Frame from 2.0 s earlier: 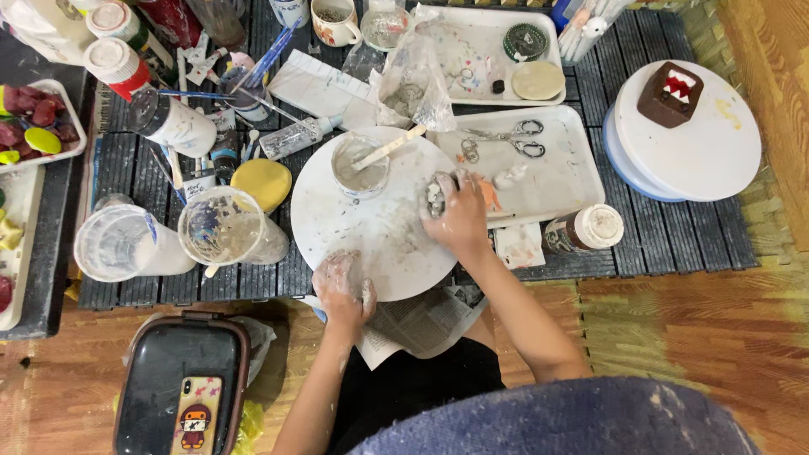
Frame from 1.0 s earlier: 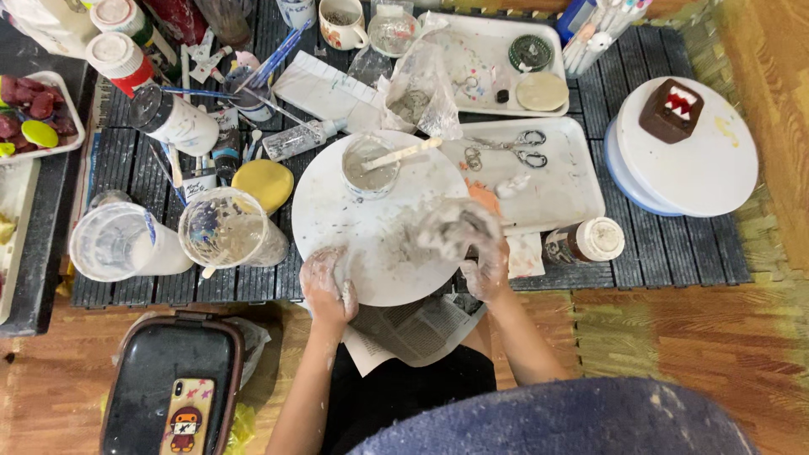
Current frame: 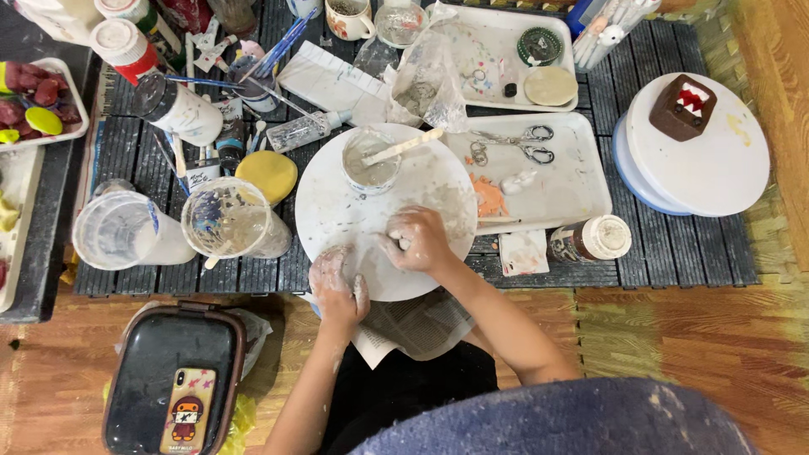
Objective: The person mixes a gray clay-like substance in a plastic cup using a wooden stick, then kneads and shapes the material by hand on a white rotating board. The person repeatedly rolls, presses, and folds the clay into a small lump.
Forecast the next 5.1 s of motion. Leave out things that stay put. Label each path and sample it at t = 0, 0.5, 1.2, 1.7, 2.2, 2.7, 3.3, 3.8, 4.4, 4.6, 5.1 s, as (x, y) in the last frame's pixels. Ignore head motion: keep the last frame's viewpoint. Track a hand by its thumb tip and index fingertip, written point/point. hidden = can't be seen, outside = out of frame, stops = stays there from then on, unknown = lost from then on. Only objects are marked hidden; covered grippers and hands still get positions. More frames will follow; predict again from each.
gray clay lump: (404, 239) (411, 236) (394, 241) (402, 227) (422, 226) (406, 221) (434, 222) (418, 218) (410, 204) (409, 216) (439, 246)
right hand: (379, 241)/(391, 239) (401, 251)/(399, 220) (373, 261)/(375, 228) (379, 224)/(387, 220) (437, 218)/(437, 218) (391, 242)/(390, 212) (416, 236)/(424, 210) (393, 229)/(405, 204) (382, 197)/(398, 206) (389, 207)/(403, 213) (430, 250)/(423, 228)

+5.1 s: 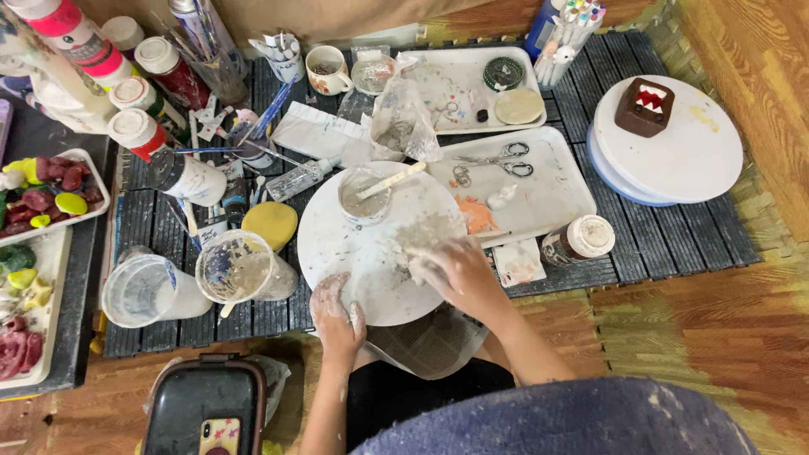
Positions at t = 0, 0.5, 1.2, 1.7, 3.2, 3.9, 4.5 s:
gray clay lump: (427, 265) (409, 269) (414, 229) (420, 227) (410, 245) (427, 221) (431, 242)
left hand: (356, 301)/(346, 276) (357, 300)/(345, 276) (377, 294)/(363, 273) (380, 299)/(370, 275) (393, 307)/(377, 281) (401, 312)/(394, 286) (389, 312)/(381, 286)
right hand: (419, 271)/(410, 251) (392, 274)/(398, 245) (379, 220)/(402, 226) (409, 218)/(408, 218) (387, 251)/(394, 238) (413, 202)/(412, 209) (416, 260)/(433, 214)

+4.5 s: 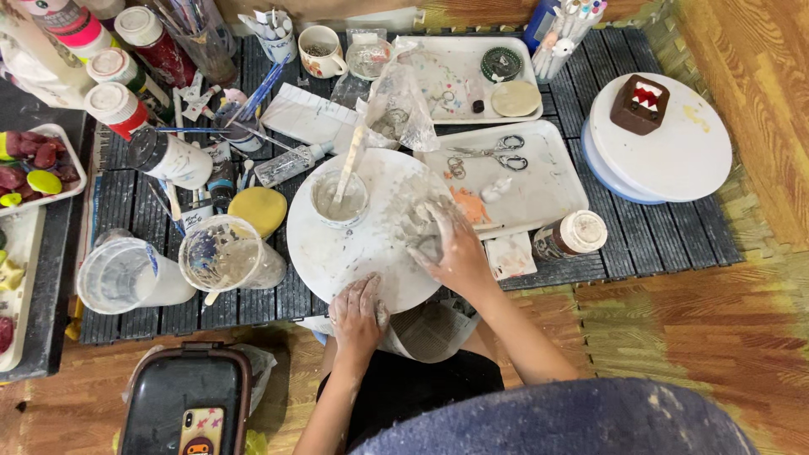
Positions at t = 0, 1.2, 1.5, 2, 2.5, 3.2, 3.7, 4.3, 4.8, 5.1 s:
gray clay lump: (427, 233) (427, 243) (443, 246) (501, 261) (499, 259) (467, 262) (448, 246) (433, 270) (384, 257) (391, 266)
left hand: (382, 303)/(374, 276) (346, 302)/(344, 266) (370, 313)/(354, 275) (441, 262)/(430, 224) (437, 249)/(423, 231) (421, 259)/(420, 237) (431, 285)/(424, 233) (446, 339)/(451, 297) (410, 279)/(370, 233) (368, 236)/(384, 244)
right hand: (411, 251)/(430, 204) (422, 254)/(425, 228) (442, 275)/(447, 234) (543, 250)/(499, 248) (522, 239)/(485, 242) (483, 250)/(465, 245) (491, 240)/(454, 223) (465, 258)/(449, 272) (416, 291)/(399, 256) (406, 288)/(415, 248)

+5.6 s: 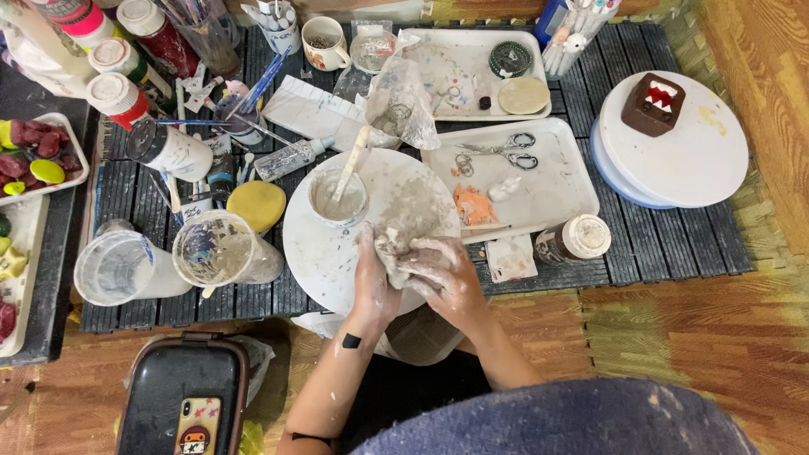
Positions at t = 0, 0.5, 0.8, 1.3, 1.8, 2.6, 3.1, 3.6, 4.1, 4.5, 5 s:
gray clay lump: (392, 257) (398, 257) (395, 257) (400, 259) (398, 260) (372, 266) (362, 269) (359, 278) (359, 278) (364, 278) (355, 276)
left hand: (364, 230)/(390, 231) (371, 233)/(407, 232) (365, 238)/(402, 232) (371, 241)/(405, 237) (372, 240)/(409, 236) (404, 268)/(371, 244) (396, 267)/(383, 247) (389, 278)/(380, 266) (388, 281)/(386, 262) (389, 278)/(381, 261) (377, 266)/(376, 261)
right hand: (408, 282)/(407, 266) (419, 275)/(421, 264) (416, 283)/(417, 265) (414, 281)/(419, 268) (419, 276)/(419, 270) (436, 265)/(431, 258) (441, 264)/(432, 256) (449, 258)/(409, 247) (437, 277)/(402, 258) stops

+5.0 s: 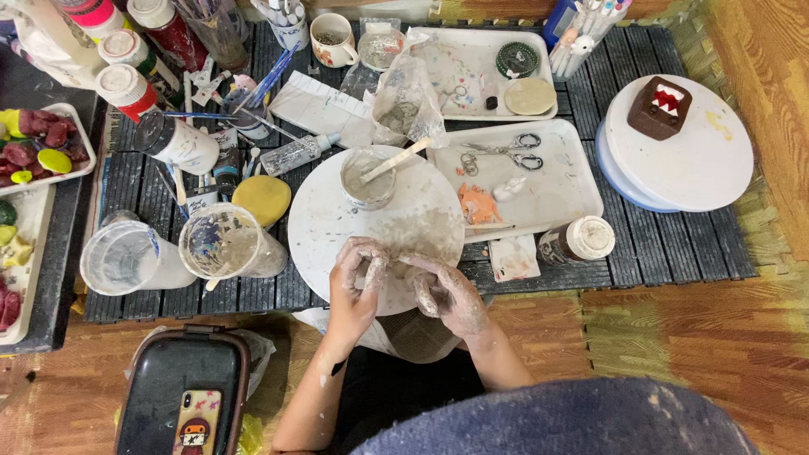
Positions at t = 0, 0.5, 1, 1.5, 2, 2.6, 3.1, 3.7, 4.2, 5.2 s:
gray clay lump: (360, 272) (350, 264) (338, 254) (346, 273) (343, 275) (346, 264) (353, 268) (356, 265) (364, 263) (368, 258)
left hand: (382, 262)/(381, 257) (370, 264)/(365, 261) (367, 242)/(365, 236) (378, 271)/(377, 257) (381, 274)/(375, 258) (366, 260)/(351, 243) (372, 264)/(356, 244) (373, 266)/(361, 247) (378, 265)/(364, 246) (344, 256)/(330, 234)
right hand: (444, 268)/(404, 258) (442, 269)/(407, 261) (441, 269)/(416, 251) (408, 258)/(435, 217) (405, 261)/(429, 219) (439, 180)/(465, 145) (445, 164)/(467, 127) (474, 103)/(474, 73) (470, 95)/(461, 77) (372, 278)/(364, 236)

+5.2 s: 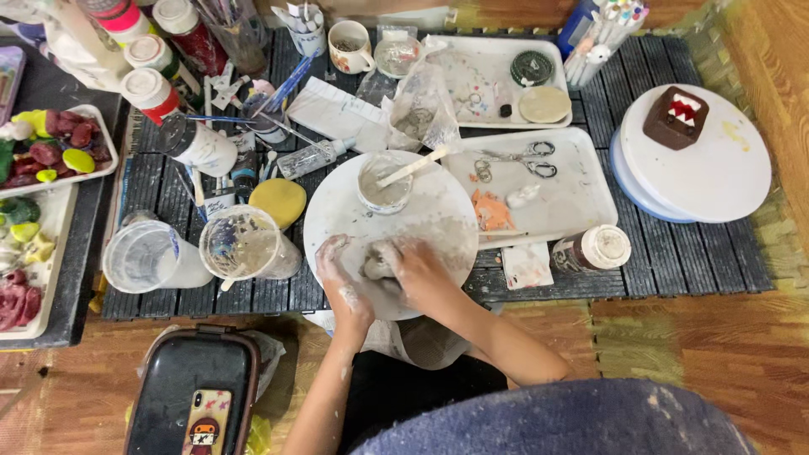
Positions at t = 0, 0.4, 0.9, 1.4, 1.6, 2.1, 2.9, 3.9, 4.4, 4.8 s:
gray clay lump: (379, 263) (361, 264) (354, 270) (409, 256) (408, 240) (380, 247) (391, 267) (416, 247) (428, 263) (423, 261)
left hand: (355, 261)/(342, 238) (313, 304)/(324, 241) (308, 304)/(326, 245) (303, 303)/(327, 245) (308, 299)/(328, 245) (310, 289)/(335, 247) (315, 287)/(337, 251) (341, 279)/(353, 255) (315, 264)/(328, 244) (310, 262)/(321, 242)
right hand: (383, 283)/(376, 241) (354, 282)/(360, 251) (369, 291)/(358, 253) (394, 261)/(392, 235) (394, 246)/(398, 223) (360, 259)/(372, 246) (375, 277)/(376, 250) (402, 264)/(412, 228) (414, 266)/(427, 259) (411, 278)/(421, 254)

